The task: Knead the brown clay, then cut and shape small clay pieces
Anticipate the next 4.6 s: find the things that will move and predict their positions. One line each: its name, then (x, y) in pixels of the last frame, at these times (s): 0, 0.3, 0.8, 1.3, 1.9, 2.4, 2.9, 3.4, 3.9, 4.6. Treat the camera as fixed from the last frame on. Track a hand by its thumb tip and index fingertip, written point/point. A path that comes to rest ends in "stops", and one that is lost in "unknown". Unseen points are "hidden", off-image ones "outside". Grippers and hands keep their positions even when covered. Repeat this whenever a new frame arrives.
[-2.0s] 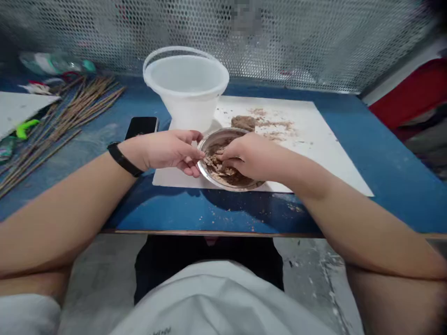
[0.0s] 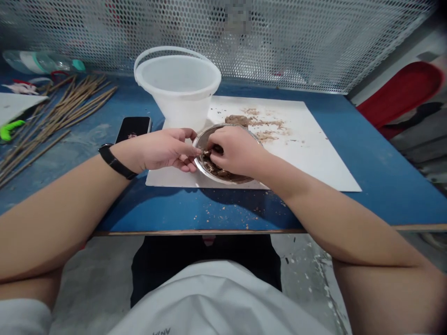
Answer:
round steel bowl: (227, 154) (228, 155) (225, 153) (224, 154) (214, 154) (214, 154) (207, 154) (209, 154) (211, 160) (215, 159)
lump of brown clay: (237, 121) (237, 121) (237, 121) (237, 120) (238, 121) (258, 107) (223, 160) (219, 150) (221, 165) (230, 155)
left hand: (203, 156)/(204, 144) (204, 155)/(204, 144) (202, 155)/(203, 142) (198, 156)/(199, 143) (190, 154)/(188, 146) (200, 135)/(189, 139) (194, 133)/(183, 129) (196, 139)/(200, 122) (195, 146)/(202, 126) (201, 142)/(209, 133)
right hand: (211, 152)/(209, 155) (232, 163)/(222, 165) (225, 154)/(220, 156) (235, 118)/(236, 115) (231, 126)/(232, 117) (250, 112)/(252, 99) (216, 178)/(211, 158) (206, 157)/(208, 143) (215, 181)/(201, 160) (227, 166)/(207, 140)

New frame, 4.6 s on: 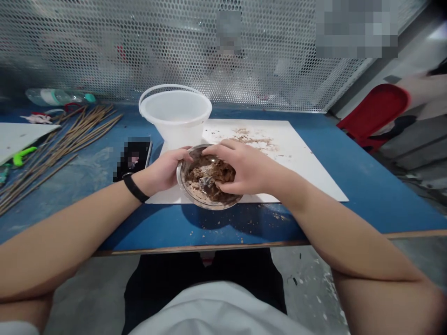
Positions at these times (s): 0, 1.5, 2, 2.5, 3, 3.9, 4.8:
lump of brown clay: (223, 173) (207, 172) (209, 176) (200, 174) (203, 165) (209, 177) (208, 174)
left hand: (197, 162)/(204, 153) (198, 164)/(202, 156) (197, 144)/(208, 145) (197, 144)/(205, 147) (195, 145)/(206, 147) (198, 146)/(209, 146) (196, 146)/(203, 147)
right hand: (221, 183)/(202, 160) (193, 171)/(200, 166) (194, 156)/(209, 169) (182, 183)/(196, 174) (188, 165)/(203, 164) (195, 183)/(199, 168) (192, 170)/(197, 163)

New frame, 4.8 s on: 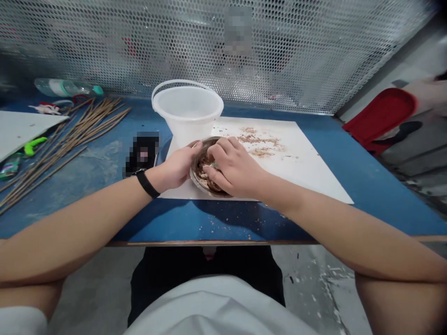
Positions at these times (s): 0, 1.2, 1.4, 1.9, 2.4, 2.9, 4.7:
lump of brown clay: (217, 170) (226, 175) (226, 176) (217, 164) (222, 179) (224, 167) (222, 167)
right hand: (203, 166)/(207, 158) (222, 165)/(221, 170) (208, 173)/(220, 166) (201, 159)/(210, 152) (209, 174)/(211, 168) (208, 150)/(223, 153) (207, 161)/(218, 157)

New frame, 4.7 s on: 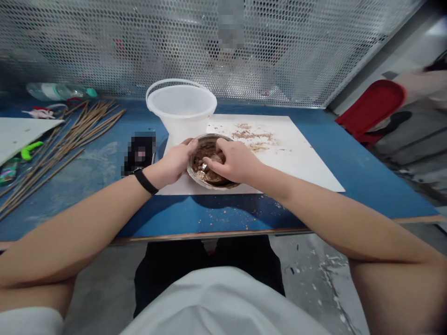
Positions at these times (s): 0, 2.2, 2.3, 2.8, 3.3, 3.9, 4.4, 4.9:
round steel bowl: (216, 162) (215, 172) (215, 170) (212, 163) stops
lump of brown clay: (218, 163) (209, 167) (213, 169) (214, 166) (205, 169) (210, 162) (203, 167) (208, 167)
left hand: (200, 140)/(204, 140) (202, 143)/(212, 151) (200, 140)/(212, 148) (198, 137)/(206, 145) unknown
right hand: (204, 158)/(214, 153) (189, 161)/(200, 145) (194, 161)/(202, 151) (224, 176)/(215, 155) (184, 176)/(192, 161) (196, 151)/(206, 157) (191, 171)/(199, 161) (198, 152)/(204, 159)

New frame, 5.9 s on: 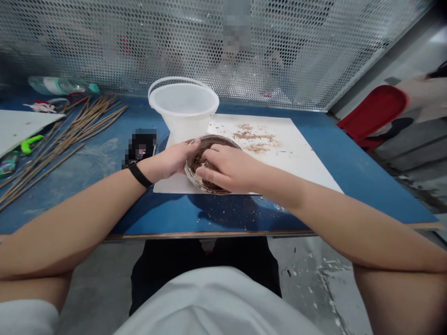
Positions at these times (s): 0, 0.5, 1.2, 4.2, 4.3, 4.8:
lump of brown clay: (210, 171) (211, 168) (211, 176) (214, 171) (214, 165) (220, 175)
right hand: (196, 172)/(204, 169) (200, 157)/(209, 157) (196, 186)/(199, 165) (211, 179)/(205, 165) (209, 174)/(201, 156) (205, 184)/(212, 172)

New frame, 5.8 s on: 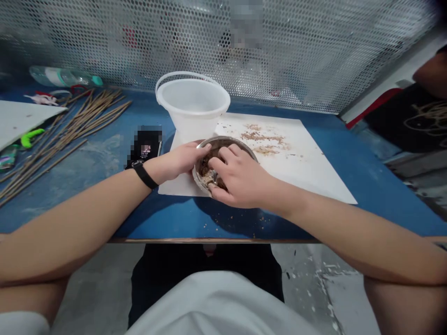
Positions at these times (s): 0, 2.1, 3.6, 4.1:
lump of brown clay: (221, 178) (231, 171) (222, 163) (223, 175)
right hand: (210, 181)/(212, 166) (224, 165)/(213, 159) (206, 154)/(216, 149) (208, 173)/(208, 158)

